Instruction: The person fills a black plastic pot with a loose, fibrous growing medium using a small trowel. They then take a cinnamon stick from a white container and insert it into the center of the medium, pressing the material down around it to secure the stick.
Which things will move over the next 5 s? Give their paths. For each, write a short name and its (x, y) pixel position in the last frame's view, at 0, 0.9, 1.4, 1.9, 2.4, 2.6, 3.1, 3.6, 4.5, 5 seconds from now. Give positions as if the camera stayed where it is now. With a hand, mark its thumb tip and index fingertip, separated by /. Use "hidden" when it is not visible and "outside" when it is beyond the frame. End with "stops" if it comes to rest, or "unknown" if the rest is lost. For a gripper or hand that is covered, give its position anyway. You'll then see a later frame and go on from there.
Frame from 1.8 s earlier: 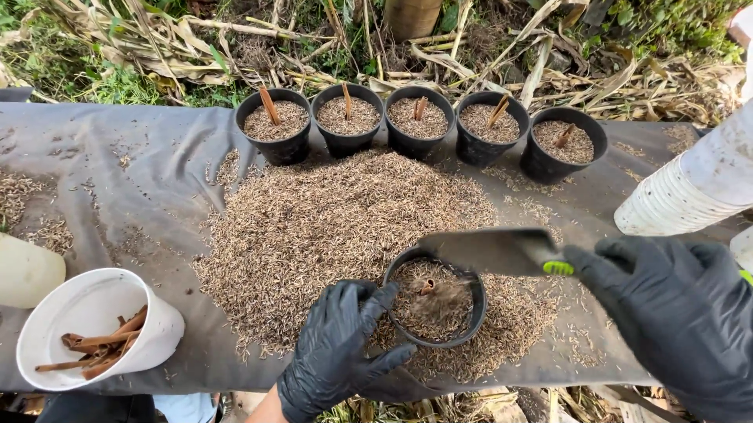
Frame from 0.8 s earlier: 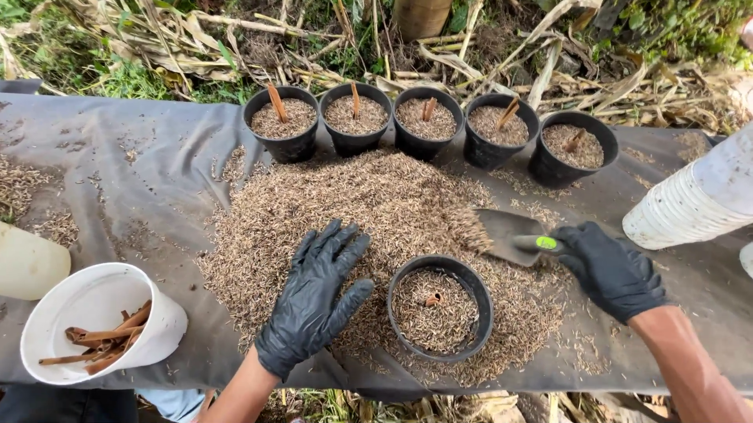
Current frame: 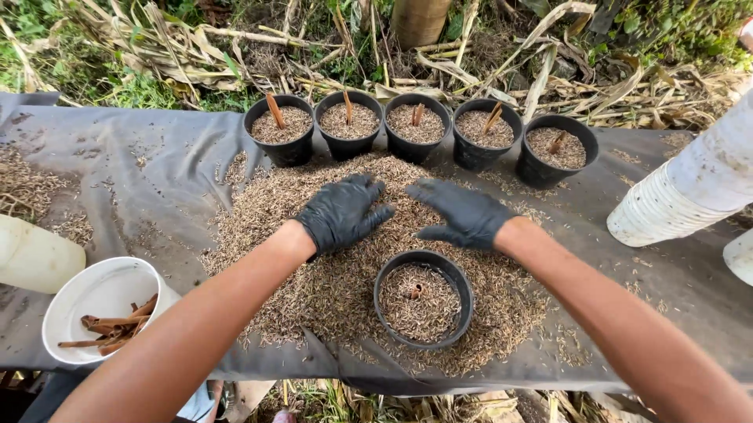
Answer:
left hand: (396, 209)/(384, 184) (388, 225)/(385, 198) (389, 236)/(382, 206) (388, 233)/(381, 209) (388, 232)/(381, 208) (389, 232)/(381, 209) (387, 231)/(380, 214) (400, 232)/(401, 219) (392, 238)/(395, 209) (391, 237)/(396, 208)
right hand: (418, 240)/(406, 197) (433, 260)/(412, 236) (433, 279)/(412, 252) (450, 311)/(426, 277) (446, 320)/(425, 285) (442, 299)/(422, 268) (438, 279)/(424, 261) (439, 258)/(424, 229) (445, 251)/(435, 233) (425, 278)/(407, 255)

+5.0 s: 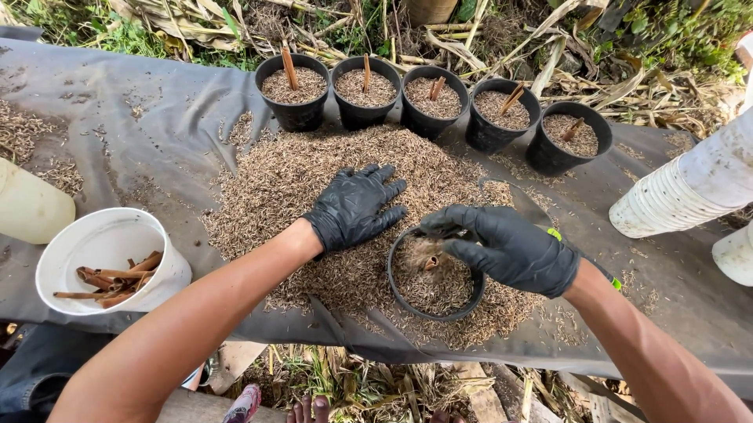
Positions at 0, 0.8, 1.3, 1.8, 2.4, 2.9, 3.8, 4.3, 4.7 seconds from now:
left hand: (405, 209)/(409, 182) (406, 323)/(404, 271) (413, 313)/(403, 290) (415, 326)/(420, 293) (415, 320)/(426, 273) (419, 318)/(430, 273) (415, 329)/(410, 259) (423, 336)/(416, 306) (417, 338)/(412, 323)
right hand: (444, 249)/(427, 226) (435, 344)/(428, 296) (447, 330)/(451, 306) (451, 328)/(439, 278) (446, 333)/(427, 276) (446, 339)/(419, 277) (445, 338)/(437, 294) (441, 344)/(439, 308) (433, 347)/(417, 311)

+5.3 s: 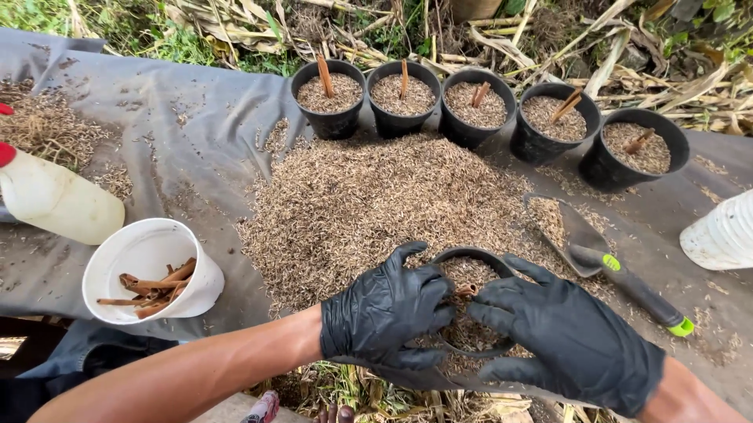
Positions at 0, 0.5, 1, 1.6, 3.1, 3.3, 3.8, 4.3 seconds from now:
left hand: (451, 349)/(436, 312) (444, 352)/(446, 304) (454, 364)/(458, 307) (456, 377)/(434, 327) (446, 374)/(455, 318) (445, 374)/(431, 328) (452, 371)/(429, 330) (436, 359)/(420, 339)
right hand: (478, 375)/(460, 306) (485, 380)/(462, 280) (469, 373)/(458, 269) (473, 376)/(466, 304) (479, 398)/(456, 316) (464, 394)/(452, 328) (480, 386)/(476, 341) (473, 365)/(471, 354)

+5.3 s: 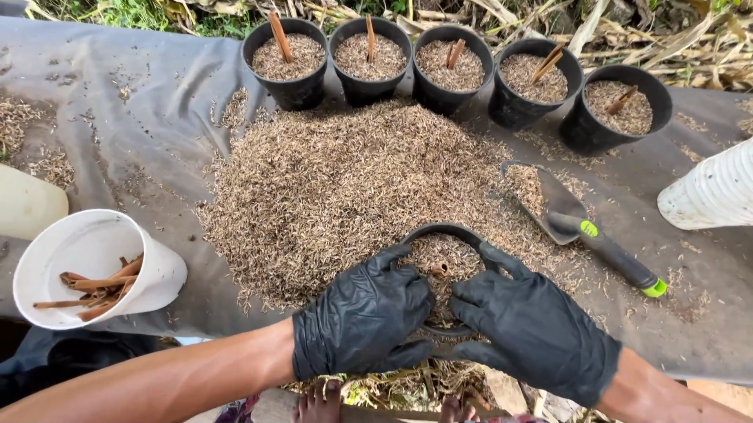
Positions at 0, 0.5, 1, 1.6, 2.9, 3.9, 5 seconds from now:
left hand: (438, 350)/(408, 325) (431, 361)/(437, 273) (437, 359)/(472, 270) (430, 324)/(464, 249) (415, 320)/(422, 275) (400, 286)/(405, 223) (408, 281)/(411, 226)
right hand: (440, 358)/(432, 310) (449, 355)/(430, 282) (452, 373)/(441, 274) (447, 368)/(442, 259) (502, 261)/(486, 225) (448, 211)/(439, 192) (488, 299)/(453, 294)

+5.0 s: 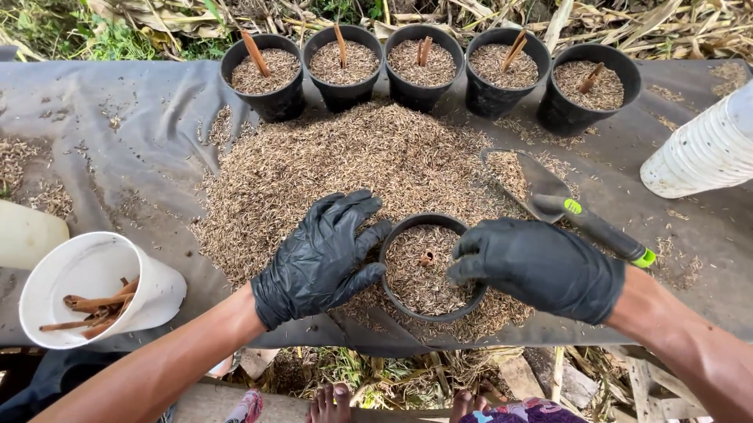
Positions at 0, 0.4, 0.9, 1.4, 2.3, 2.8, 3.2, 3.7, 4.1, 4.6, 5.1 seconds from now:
small trowel with black and green handle: (568, 206) (568, 206) (568, 206) (568, 206) (568, 206) (568, 206) (568, 206) (568, 206) (568, 206) (568, 206) (568, 189)
left hand: (396, 269)/(395, 216) (388, 269)/(394, 214) (402, 294)/(407, 238) (408, 307)/(418, 248) (411, 333)/(399, 291) (426, 341)/(415, 296) (425, 345)/(424, 292) (420, 326)/(414, 278) (392, 295)/(402, 240) (362, 220)/(365, 174) (357, 204)/(365, 164)
right hand: (476, 278)/(441, 277) (439, 231)/(410, 223) (481, 214)/(450, 215) (445, 254)/(433, 266) (466, 278)/(463, 297) (458, 290)/(438, 309) (468, 275)/(438, 291) (469, 265)/(434, 271) (477, 218)/(436, 207) (541, 214)/(569, 197) (568, 203)/(552, 195)

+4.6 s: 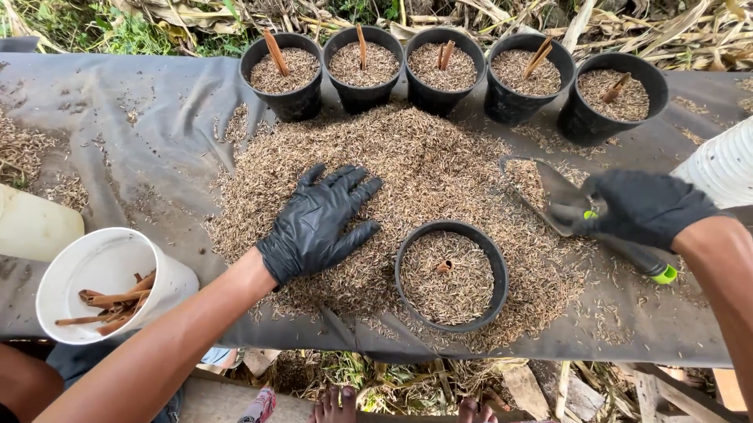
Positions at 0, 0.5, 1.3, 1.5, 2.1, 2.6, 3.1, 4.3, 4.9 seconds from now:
small trowel with black and green handle: (587, 216) (588, 201) (591, 196) (599, 194) (579, 189) (587, 212) stops
left hand: (378, 225)/(381, 178) (375, 210)/(383, 169) (411, 255)/(426, 219) (414, 278)/(442, 228) (421, 314)/(445, 273) (426, 322)/(440, 282) (424, 320)/(440, 265) (432, 337)/(434, 287) (434, 338)/(438, 278)
right hand: (558, 226)/(587, 209) (586, 216)/(570, 207) (597, 193)/(556, 186) (591, 183)/(606, 185) (573, 204)/(561, 190) (577, 232)/(580, 206) (469, 345)/(443, 263) (459, 363)/(453, 286) (454, 359)/(446, 270)

